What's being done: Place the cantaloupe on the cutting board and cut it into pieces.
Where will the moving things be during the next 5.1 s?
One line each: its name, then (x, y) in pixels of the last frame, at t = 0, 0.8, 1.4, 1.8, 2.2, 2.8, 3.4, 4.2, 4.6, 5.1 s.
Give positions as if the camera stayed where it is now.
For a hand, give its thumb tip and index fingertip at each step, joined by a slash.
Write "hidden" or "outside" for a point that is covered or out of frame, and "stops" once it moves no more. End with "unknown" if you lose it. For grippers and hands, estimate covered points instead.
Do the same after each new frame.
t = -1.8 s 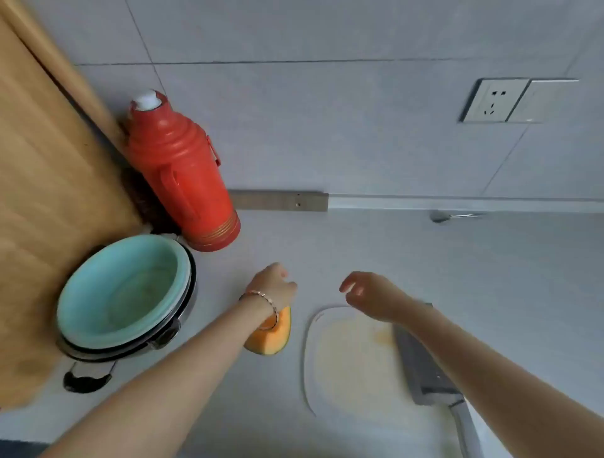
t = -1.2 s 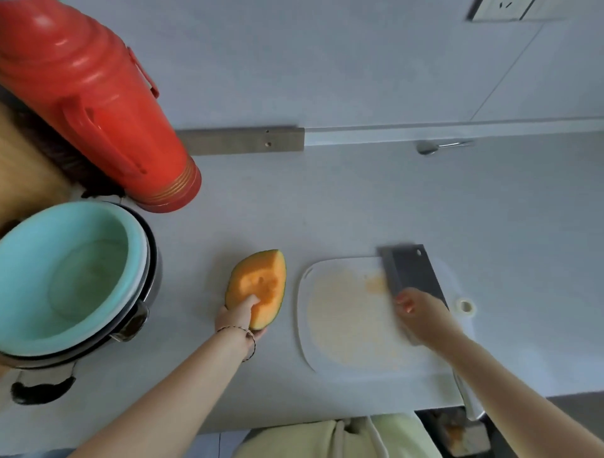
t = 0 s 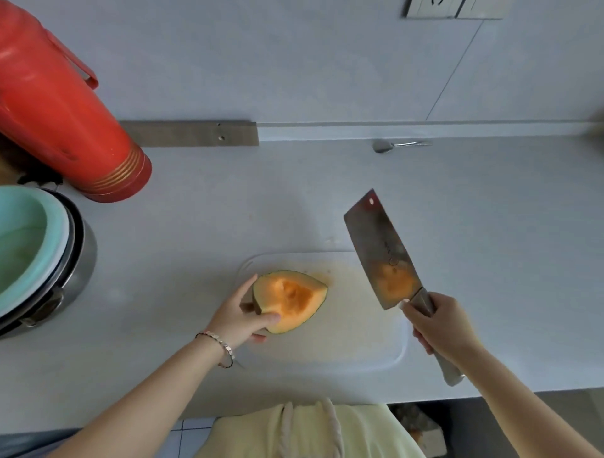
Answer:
cantaloupe piece: (289, 300) (296, 293) (303, 292) (303, 295) (289, 303) (288, 298) (288, 295) (315, 295) (315, 295) (289, 295)
steel cleaver: (387, 260) (316, 280) (320, 278) (314, 279) (329, 277) (306, 277) (339, 274) (335, 297) (332, 289) (322, 265)
small cantaloupe wedge: hidden hidden hidden hidden hidden (320, 277) (320, 277) (351, 289) (347, 282) (347, 282)
left hand: (281, 320)/(260, 274) (294, 296)/(274, 261) (299, 289)/(290, 274) (300, 299)/(295, 286) (284, 317)/(272, 271) (287, 313)/(269, 271) (283, 315)/(262, 272) (344, 288)/(344, 281) (353, 219)/(362, 209) (283, 298)/(273, 300)
right hand: (406, 308)/(415, 322) (339, 310)/(363, 336) (340, 294)/(365, 315) (336, 312)/(354, 330) (345, 309)/(356, 329) (319, 306)/(331, 323) (350, 311)/(364, 331) (350, 311)/(369, 327) (352, 309)/(374, 326) (337, 305)/(359, 322)

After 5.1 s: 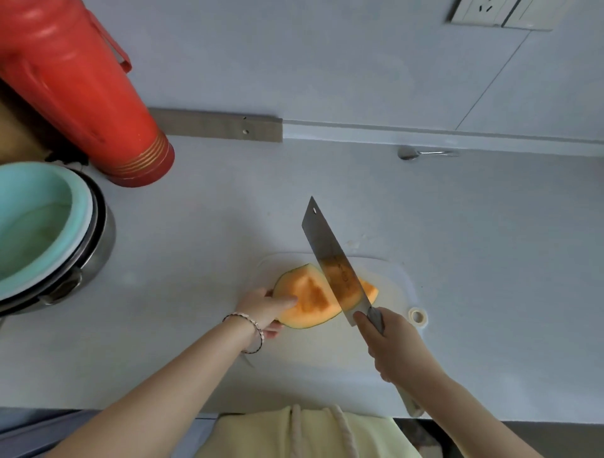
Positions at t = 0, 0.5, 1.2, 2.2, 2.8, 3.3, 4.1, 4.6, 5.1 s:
cantaloupe piece: (307, 297) (305, 295) (301, 299) (285, 303) (280, 298) (280, 300) (279, 296) (277, 294) (280, 322)
steel cleaver: (338, 269) (330, 288) (310, 282) (328, 263) (293, 282) (295, 292) (300, 296) (329, 266) (313, 270)
left hand: (299, 300)/(287, 300) (309, 291)/(291, 297) (302, 305)/(292, 312) (287, 319)/(270, 294) (290, 315)/(271, 279) (290, 316)/(273, 283) (282, 319)/(282, 304) (281, 308)/(266, 287) (270, 306)/(253, 292)
right hand: (356, 313)/(378, 332) (347, 321)/(363, 346) (321, 322)/(334, 341) (337, 309)/(354, 333) (315, 308)/(333, 346) (316, 307)/(333, 352) (320, 328)/(338, 359) (349, 301)/(350, 338) (339, 298)/(349, 337)

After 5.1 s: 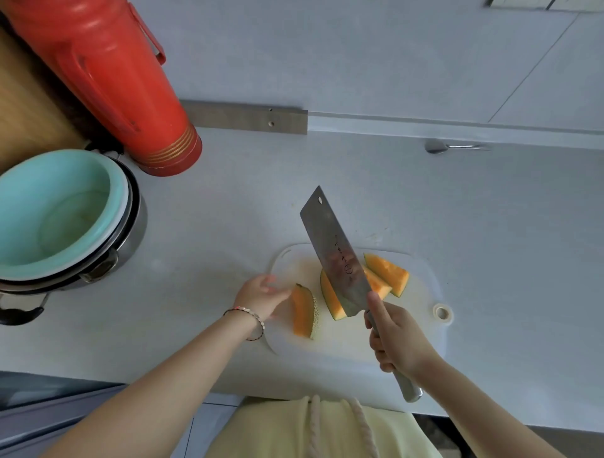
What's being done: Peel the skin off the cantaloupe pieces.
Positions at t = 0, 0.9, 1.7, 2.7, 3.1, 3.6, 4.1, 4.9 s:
cantaloupe piece: (303, 311) (320, 288) (393, 308) (414, 304) (407, 300) (409, 296) (418, 298) (418, 298)
steel cleaver: (338, 260) (430, 264) (416, 276) (442, 293) (419, 281) (473, 260) (464, 285) (463, 288)
left hand: (293, 295)/(276, 281) (320, 298)/(316, 299) (395, 331)/(385, 320) (411, 316)/(402, 294) (398, 315)/(392, 304) (423, 315)/(395, 287) (455, 254)/(450, 246) (451, 249)/(450, 254)
right hand: (364, 289)/(373, 328) (452, 298)/(459, 332) (440, 311)/(448, 345) (471, 324)/(487, 369) (442, 322)/(452, 360) (495, 290)/(493, 325) (476, 300)/(501, 320) (478, 306)/(499, 315)

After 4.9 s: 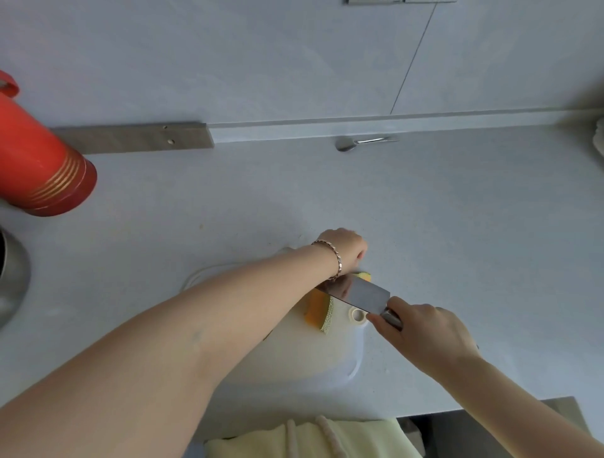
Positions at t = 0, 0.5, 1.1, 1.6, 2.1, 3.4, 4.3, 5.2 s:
cantaloupe piece: (319, 310) (322, 312) (336, 320) (333, 316) (328, 308) (335, 305) (326, 310) (328, 300)
steel cleaver: (359, 293) (374, 269) (367, 282) (350, 296) (343, 289) (359, 290) (355, 265) (350, 287)
left hand: (354, 250)/(357, 255) (313, 313)/(323, 276) (317, 313)/(313, 287) (333, 317)/(324, 314) (332, 308)/(317, 296) (344, 304)/(328, 287) (329, 311)/(319, 283) (336, 299)/(320, 278)
right hand: (370, 311)/(395, 314) (396, 297)/(404, 334) (394, 312)/(403, 350) (377, 326)/(390, 363) (371, 316)/(384, 353) (393, 301)/(419, 339) (376, 292)/(378, 328) (382, 309)/(403, 346)

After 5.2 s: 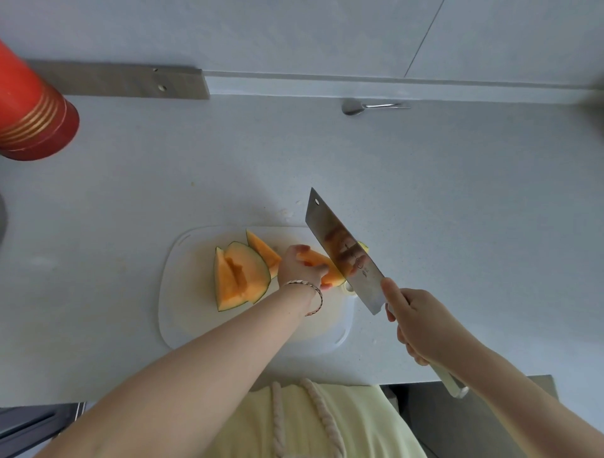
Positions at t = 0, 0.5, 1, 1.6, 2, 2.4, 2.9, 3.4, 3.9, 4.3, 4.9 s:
cantaloupe piece: (322, 268) (318, 270) (321, 274) (321, 274) (321, 274) (321, 274) (321, 274) (331, 273) (314, 259) (300, 256) (306, 261)
steel cleaver: (347, 255) (328, 245) (351, 219) (380, 225) (368, 241) (361, 263) (376, 234) (374, 242) (376, 243) (334, 246) (321, 259)
netted cantaloupe rind scrap: hidden (356, 275) (381, 243) (408, 245) (385, 245) (365, 245) hidden hidden hidden (377, 230) (377, 230)
left hand: (330, 268)/(316, 247) (323, 269)/(309, 247) (310, 252)/(316, 252) (329, 233)/(341, 227) (397, 246)/(396, 220) (359, 234)/(365, 221) (323, 259)/(316, 230) (316, 273)/(318, 252) (305, 262)/(303, 249) (291, 276)/(300, 259) (298, 265)/(306, 255)
right hand: (378, 279)/(396, 318) (351, 283)/(364, 317) (379, 253)/(387, 286) (405, 257)/(419, 291) (372, 263)/(389, 274) (376, 279)/(404, 285) (399, 266)/(405, 302) (399, 277)/(404, 314) (402, 281)/(404, 317) (376, 289)/(389, 320) (362, 298)/(392, 327)

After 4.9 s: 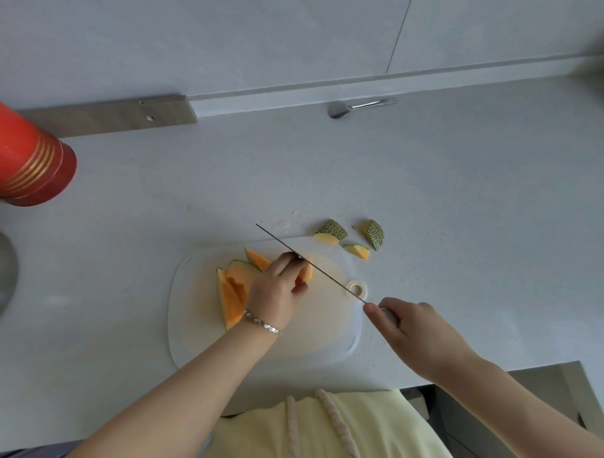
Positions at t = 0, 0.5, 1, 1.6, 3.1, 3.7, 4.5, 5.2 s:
cantaloupe piece: (305, 272) (304, 272) (312, 262) (312, 258) (308, 259) (307, 261) (304, 261) (301, 262)
steel cleaver: (319, 269) (317, 263) (344, 250) (342, 258) (318, 254) (312, 253) (315, 252) (300, 245)
left hand: (298, 277)/(305, 266) (293, 290)/(301, 275) (298, 283)/(303, 273) (311, 265)/(308, 253) (301, 272)/(304, 256) (299, 274)/(301, 257) (290, 276)/(296, 261) (288, 277)/(294, 265)
right hand: (364, 305)/(398, 331) (355, 290)/(387, 316) (380, 287)/(393, 319) (379, 294)/(401, 324) (360, 293)/(395, 322) (349, 279)/(381, 310) (354, 288)/(384, 317) (333, 274)/(359, 299)

